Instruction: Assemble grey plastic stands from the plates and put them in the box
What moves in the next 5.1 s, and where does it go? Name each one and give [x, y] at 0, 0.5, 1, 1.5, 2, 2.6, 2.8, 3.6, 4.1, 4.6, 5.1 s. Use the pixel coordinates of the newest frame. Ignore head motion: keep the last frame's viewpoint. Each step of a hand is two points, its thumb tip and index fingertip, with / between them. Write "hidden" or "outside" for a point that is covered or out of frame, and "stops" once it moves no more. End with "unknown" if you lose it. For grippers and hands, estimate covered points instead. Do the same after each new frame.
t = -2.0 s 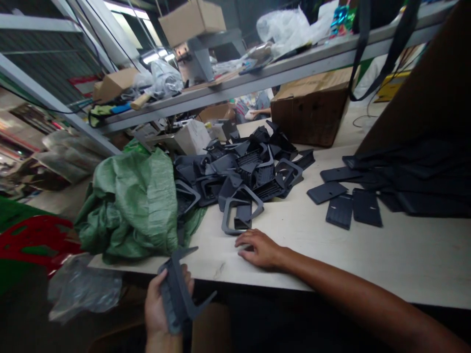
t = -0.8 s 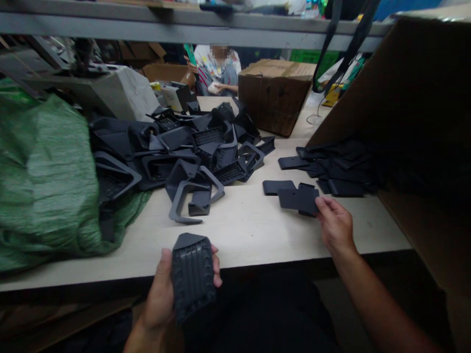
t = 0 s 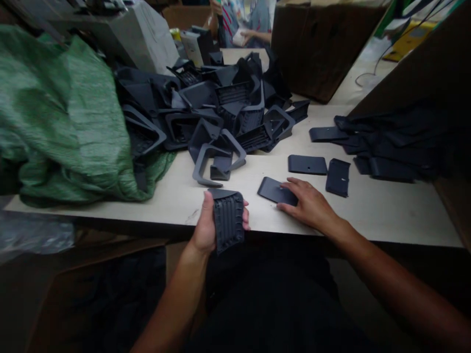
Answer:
grey ribbed stand body: [228, 220] [225, 208] [222, 206] [221, 203] [233, 196] [237, 214] [248, 218] [260, 220] [236, 192] [239, 210] [249, 210]
grey keyhole cover plate: [278, 191] [247, 200] [234, 200] [231, 200] [249, 214] [248, 217] [254, 226] [262, 220] [237, 191] [240, 232] [254, 223]
left hand: [205, 189]/[246, 204] [190, 184]/[226, 182] [203, 180]/[236, 180] [201, 179]/[233, 179] [217, 179]/[236, 176] [240, 184]/[242, 191] [259, 207]/[246, 215] [242, 200]/[237, 216] [222, 192]/[225, 197] [225, 188]/[243, 199] [242, 197]/[251, 195]
right hand: [283, 203]/[282, 186] [248, 223]/[249, 190] [233, 224]/[234, 196] [229, 226]/[231, 194] [237, 205]/[240, 202] [240, 227]/[247, 220] [241, 229]/[250, 225] [250, 197]/[266, 212] [263, 187]/[261, 199] [245, 239]/[246, 237] [252, 220]/[246, 222]

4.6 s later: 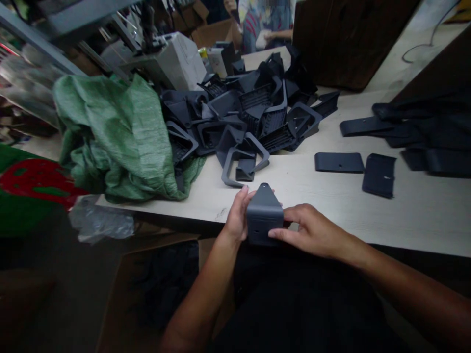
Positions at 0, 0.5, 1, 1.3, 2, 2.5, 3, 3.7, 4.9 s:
grey ribbed stand body: [264, 208] [273, 208] [272, 211] [263, 212] [288, 225] [290, 208] [293, 213] [346, 219] [216, 285]
grey keyhole cover plate: [265, 228] [279, 221] [277, 222] [269, 220] [291, 227] [292, 208] [298, 228] [354, 233] [228, 283]
left hand: [250, 187]/[267, 197] [267, 195]/[275, 194] [262, 195]/[270, 195] [252, 191]/[260, 192] [277, 207]/[268, 221] [270, 207]/[266, 220] [292, 190]/[298, 196] [339, 194]/[346, 199] [193, 281]/[197, 276]
right hand: [270, 235]/[271, 234] [277, 217]/[271, 219] [266, 229]/[266, 217] [279, 217]/[270, 216] [287, 200]/[288, 212] [306, 200]/[298, 212] [301, 221]/[287, 219] [344, 234]/[330, 219] [319, 223]/[312, 217]

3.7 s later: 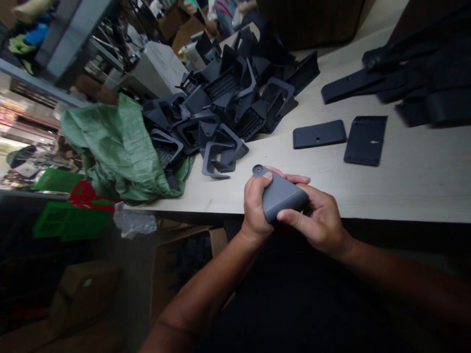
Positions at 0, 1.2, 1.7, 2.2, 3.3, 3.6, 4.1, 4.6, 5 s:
grey ribbed stand body: [281, 197] [196, 265] hidden hidden hidden hidden hidden hidden hidden
grey keyhole cover plate: [288, 210] [207, 263] hidden hidden hidden hidden hidden hidden hidden
grey ribbed stand body: [249, 123] [249, 123] [249, 123] [249, 123] [252, 150] [257, 155] [233, 219] [243, 240] [246, 237]
grey keyhole cover plate: [366, 140] [366, 140] [366, 140] [366, 140] [366, 140] [366, 140] [366, 140] [404, 134] [313, 163]
left hand: [270, 173]/[281, 177] [174, 262]/[181, 258] [219, 295]/[224, 293] unknown
right hand: [275, 212]/[275, 199] [281, 204]/[280, 199] unknown

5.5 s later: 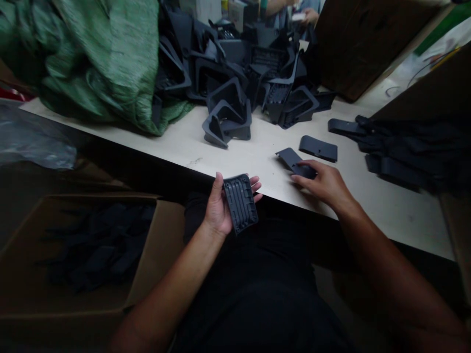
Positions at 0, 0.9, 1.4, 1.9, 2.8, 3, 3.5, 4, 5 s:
grey ribbed stand body: [241, 202] [233, 193] [238, 193] [247, 205] [256, 211] [258, 208] [253, 188] [256, 186] [242, 194]
grey keyhole cover plate: [296, 164] [243, 191] [248, 198] [252, 215] [257, 213] [258, 210] [251, 190] [251, 188] [242, 209]
left hand: [217, 171]/[247, 176] [217, 164]/[245, 169] [231, 169]/[255, 168] [235, 168]/[239, 176] [254, 184]/[236, 200] [246, 180]/[234, 199] [233, 180]/[232, 188] [232, 183]/[234, 191] [239, 182]/[246, 182]
right hand: [293, 176]/[296, 163] [242, 215]/[245, 190] [256, 198]/[256, 186] [246, 212]/[245, 200] [264, 198]/[264, 204] [265, 188]/[267, 205] [269, 163]/[270, 170] [255, 187]/[247, 192] [245, 206]/[240, 207]

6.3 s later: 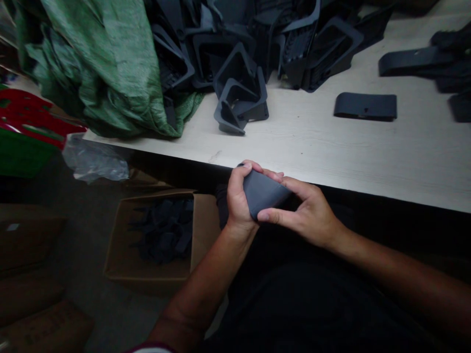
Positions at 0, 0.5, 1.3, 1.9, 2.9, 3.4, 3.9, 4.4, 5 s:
grey ribbed stand body: [263, 193] [258, 192] [281, 187] [275, 161] [260, 174] [243, 184] [142, 235] hidden hidden
grey keyhole cover plate: [269, 205] [266, 202] [283, 188] [273, 164] [265, 187] [249, 198] [138, 228] hidden hidden
left hand: [252, 164]/[259, 172] [247, 165]/[250, 170] [264, 166]/[255, 184] [246, 161]/[254, 167] [254, 152]/[258, 154] [228, 166]/[242, 177] [130, 250]/[142, 243] [195, 225]/[203, 224] [178, 200]/[184, 201]
right hand: [257, 219]/[260, 179] [280, 196]/[276, 207] [279, 159]/[281, 171] [281, 156]/[271, 166] [254, 194]/[262, 194] [236, 196]/[237, 191] [257, 154]/[260, 159] [254, 155]/[261, 160] [250, 148]/[256, 163]

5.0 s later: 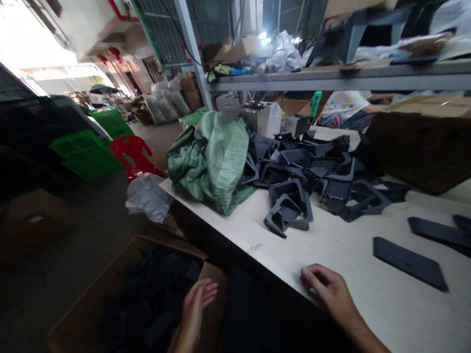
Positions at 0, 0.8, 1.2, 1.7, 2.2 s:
green woven sack: [210, 159] [210, 159] [210, 147] [220, 149] [220, 149]
grey ribbed stand body: [250, 169] [250, 169] [250, 169] [244, 176] [257, 201]
left hand: [208, 281]/[210, 282] [244, 176]/[246, 176] [218, 162]/[219, 162] [238, 180]/[236, 177] [255, 200]/[258, 196]

